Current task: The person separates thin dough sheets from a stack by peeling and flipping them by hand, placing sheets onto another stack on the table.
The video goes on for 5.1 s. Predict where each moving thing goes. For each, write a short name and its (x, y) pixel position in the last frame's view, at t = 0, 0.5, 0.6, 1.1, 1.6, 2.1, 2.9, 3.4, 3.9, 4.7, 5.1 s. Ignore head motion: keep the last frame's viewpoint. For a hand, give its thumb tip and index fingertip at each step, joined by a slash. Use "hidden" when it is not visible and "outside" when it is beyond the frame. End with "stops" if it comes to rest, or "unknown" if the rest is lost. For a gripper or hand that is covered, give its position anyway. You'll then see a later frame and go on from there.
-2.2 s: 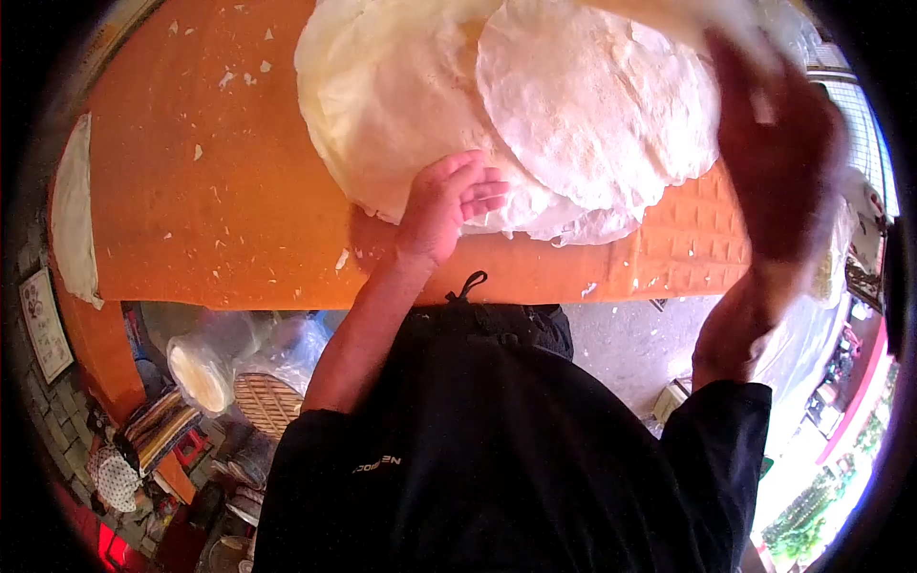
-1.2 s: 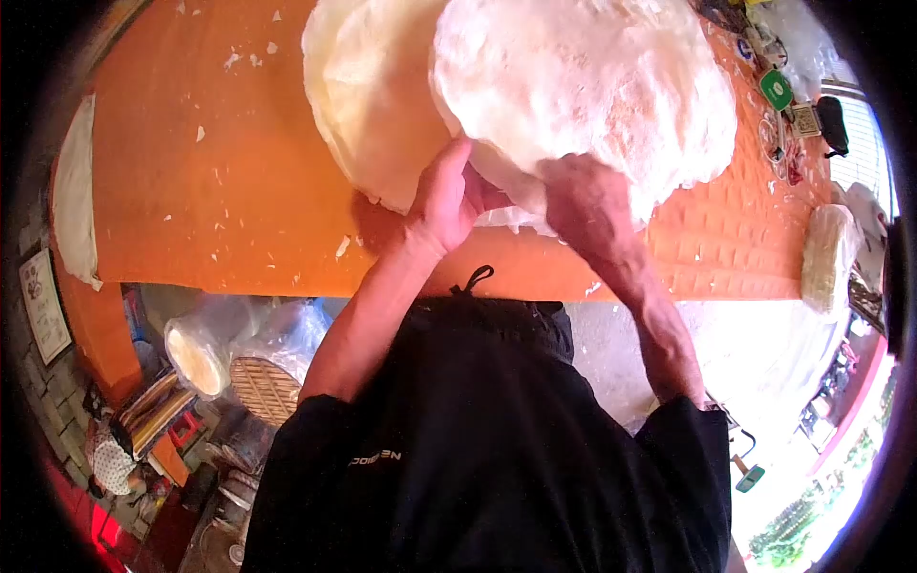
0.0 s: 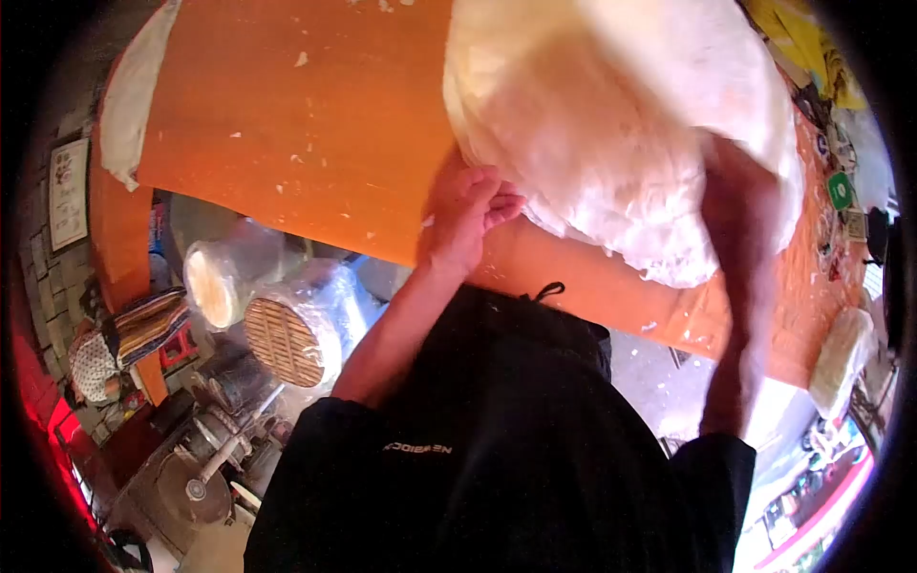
bunch of round dough sheets: (681, 72) (614, 93) (607, 91) (575, 75) (658, 49) (651, 96) (659, 114) (588, 119) (606, 123) (639, 42) (573, 129)
left hand: (492, 177)/(498, 176) (525, 168)/(528, 174) (523, 164)/(525, 171) (522, 149)/(529, 159) (522, 159)/(532, 155) (559, 164)/(564, 158) (550, 132)/(578, 125) (481, 135)/(481, 123) (486, 136)/(482, 127) (530, 168)/(525, 135) (468, 140)/(476, 135)
right hand: (704, 163)/(683, 137) (610, 181)/(597, 160) (618, 173)/(605, 148) (577, 185)/(587, 143) (697, 80)/(696, 88) (662, 181)/(658, 164) (614, 201)/(615, 190) (741, 197)/(750, 195) (703, 193)/(708, 191) (650, 225)/(656, 178) (733, 212)/(749, 218)

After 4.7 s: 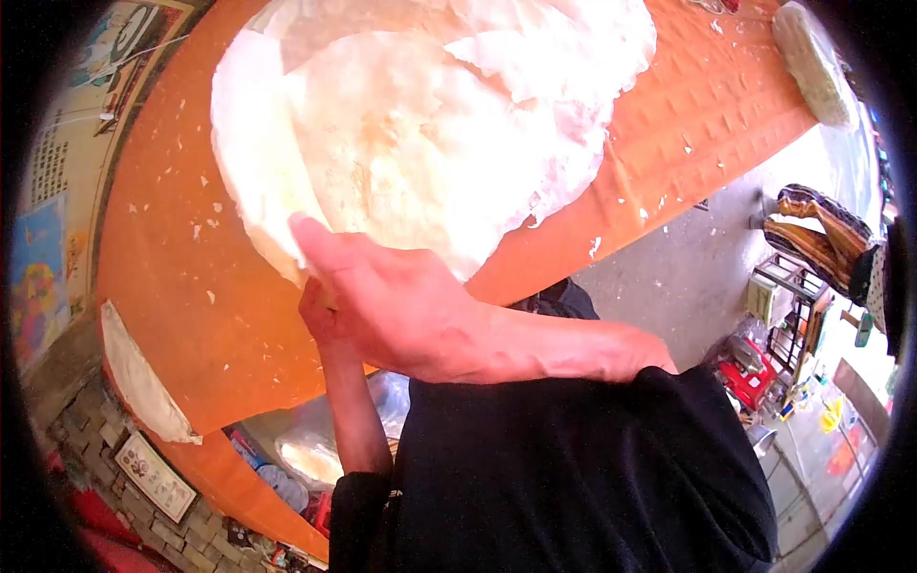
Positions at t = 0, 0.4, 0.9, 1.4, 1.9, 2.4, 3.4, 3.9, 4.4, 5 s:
bunch of round dough sheets: (265, 143) (379, 173) (385, 175) (385, 174) (378, 189) (424, 204) (728, 52) (663, 8) (366, 196) (336, 224)
torn dough sheet: hidden hidden hidden hidden hidden (286, 198) (240, 229) (199, 334) stops
left hand: (345, 268)/(329, 243) (321, 268)/(328, 253) (324, 265)/(331, 249) (323, 267)/(330, 250) (324, 266)/(328, 249) (295, 282)/(305, 260) (164, 334)/(166, 317) (231, 377)/(237, 372) (317, 297)/(336, 272) (318, 294)/(322, 256)
right hand: (304, 338)/(316, 266) (530, 92)/(555, 74) (581, 52)/(581, 57) (506, 115)/(523, 84) (500, 125)/(519, 109) outside unknown

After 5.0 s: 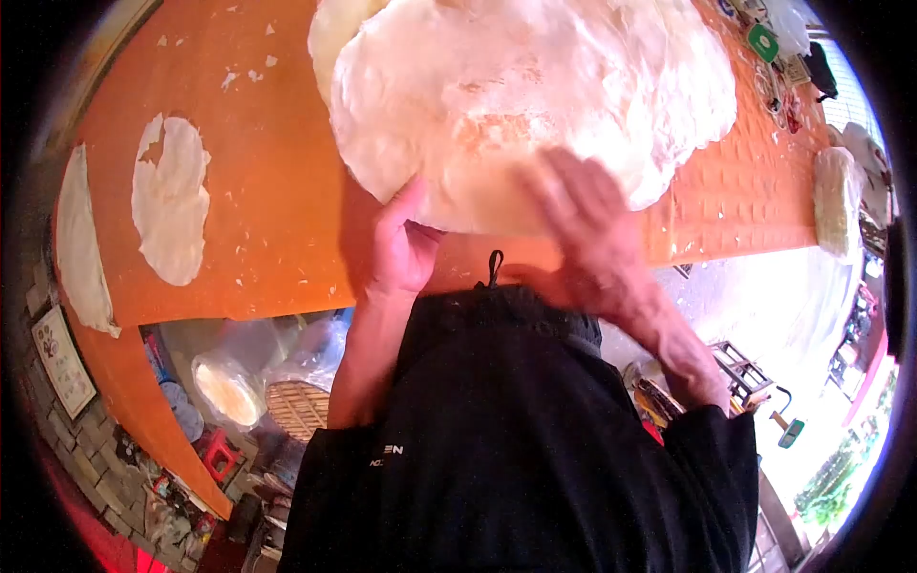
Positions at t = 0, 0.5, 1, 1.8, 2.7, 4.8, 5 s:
bunch of round dough sheets: (484, 112) (741, 9) outside outside (506, 72) (449, 24) outside
left hand: (415, 175)/(419, 143) (411, 161)/(420, 152) (435, 103)/(449, 105) (459, 106)/(467, 98) (425, 164)/(461, 149) (417, 155)/(427, 148) (418, 160)/(422, 152)
right hand: (541, 227)/(548, 157) (706, 29)/(699, 19) (762, 27)/(777, 40) (658, 98)/(667, 80) (500, 190)/(508, 150) outside outside

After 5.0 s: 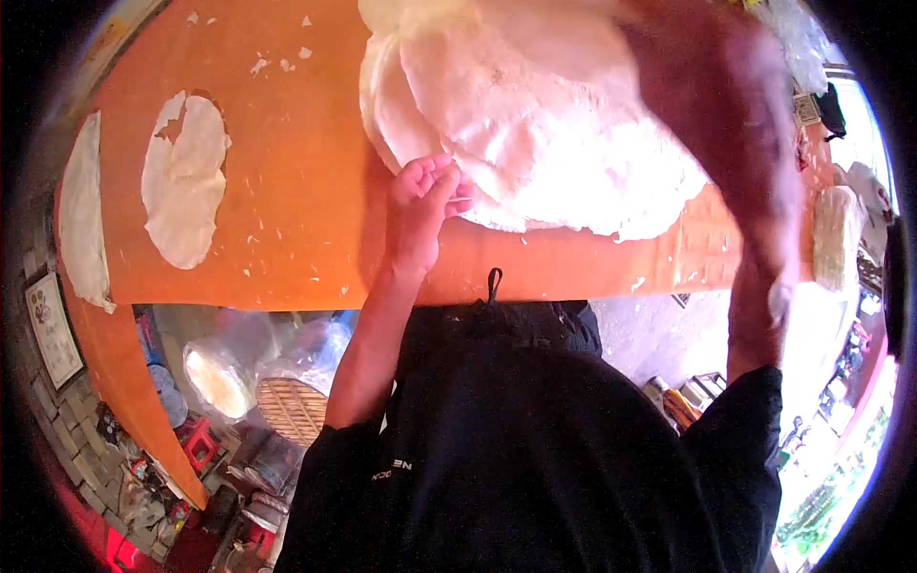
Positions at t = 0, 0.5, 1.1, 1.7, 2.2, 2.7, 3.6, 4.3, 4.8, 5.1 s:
bunch of round dough sheets: (566, 29) (467, 68) (477, 89) (486, 106) (341, 99) (473, 127) (500, 128) (464, 136) (479, 129) (484, 129)
left hand: (450, 171)/(452, 162) (488, 145)/(501, 123) (434, 175)/(441, 157) (386, 203)/(436, 165) (321, 199)/(340, 167) (348, 174)/(357, 160) (400, 193)/(385, 173) (321, 184)/(329, 164) (368, 161)/(365, 154) (362, 170)/(367, 159)
right hand: (641, 13)/(648, 17) (606, 69)/(602, 68) (678, 51)/outside (493, 245)/(501, 192) (560, 140)/(549, 124) (595, 89)/(585, 84) (637, 110)/(615, 110) (597, 73)/(589, 58) (610, 71)/(624, 62) (601, 53)/(597, 67)

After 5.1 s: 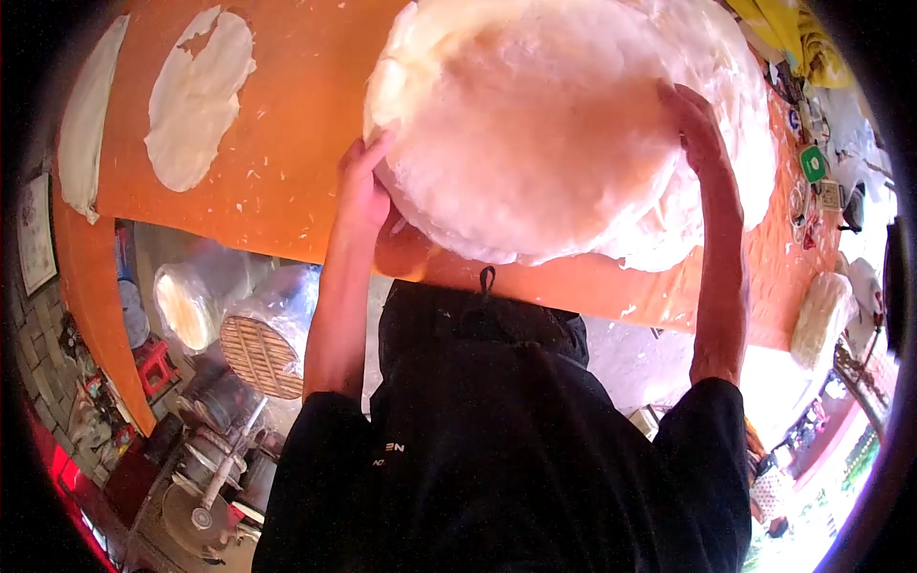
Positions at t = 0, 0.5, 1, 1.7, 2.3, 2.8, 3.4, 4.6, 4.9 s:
bunch of round dough sheets: (527, 122) (516, 130) (499, 125) (257, 140) (273, 134) stops
bunch of round dough sheets: hidden hidden hidden (587, 108) (587, 108) (587, 108) (610, 120) (640, 60) (633, 60)
left hand: (392, 130)/(398, 119) (375, 143)/(378, 116) (389, 148)/(376, 135) (190, 199)/(197, 189) (183, 209)/(180, 205) (425, 183)/(422, 157) (494, 157)/(504, 157) (578, 116)/(591, 121) (583, 118)/(588, 125)
right hand: (668, 87)/(656, 98) (653, 86)/(645, 80) (628, 99)/(628, 88) (331, 89)/(330, 88) (499, 84)/(525, 55) (693, 184)/(706, 195) (605, 233)/(605, 199) (647, 150)/(641, 135) (618, 156)/(629, 122)

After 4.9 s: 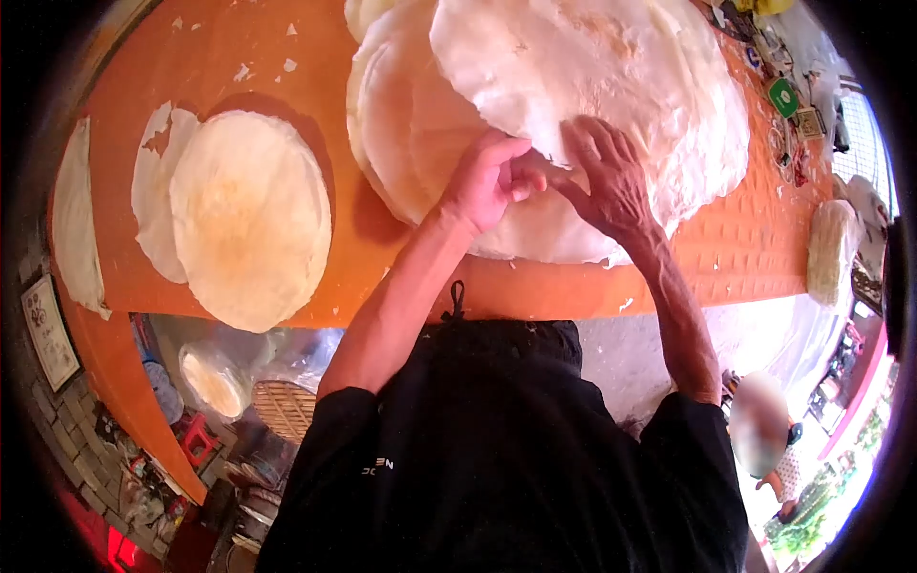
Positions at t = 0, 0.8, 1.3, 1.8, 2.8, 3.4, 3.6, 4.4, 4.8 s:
bunch of round dough sheets: (559, 60) (537, 142) (540, 96) (565, 75) (591, 106) (585, 89) (596, 95) (692, 121) (773, 149)
left hand: (521, 140)/(529, 144) (473, 237)/(486, 241) (482, 211)/(504, 206) (500, 190)/(509, 183) (517, 140)/(526, 145) (499, 107)/(532, 102) (534, 128)/(546, 126) (565, 203)/(576, 195) (519, 221)/(529, 217)
right hand: (570, 164)/(571, 127) (580, 236)/(561, 210) (613, 189)/(598, 165) (626, 134)/(610, 119) (574, 189)/(593, 144) (573, 173)/(608, 125) (562, 172)/(603, 121) (744, 144)/(746, 147) (839, 115)/(843, 126)

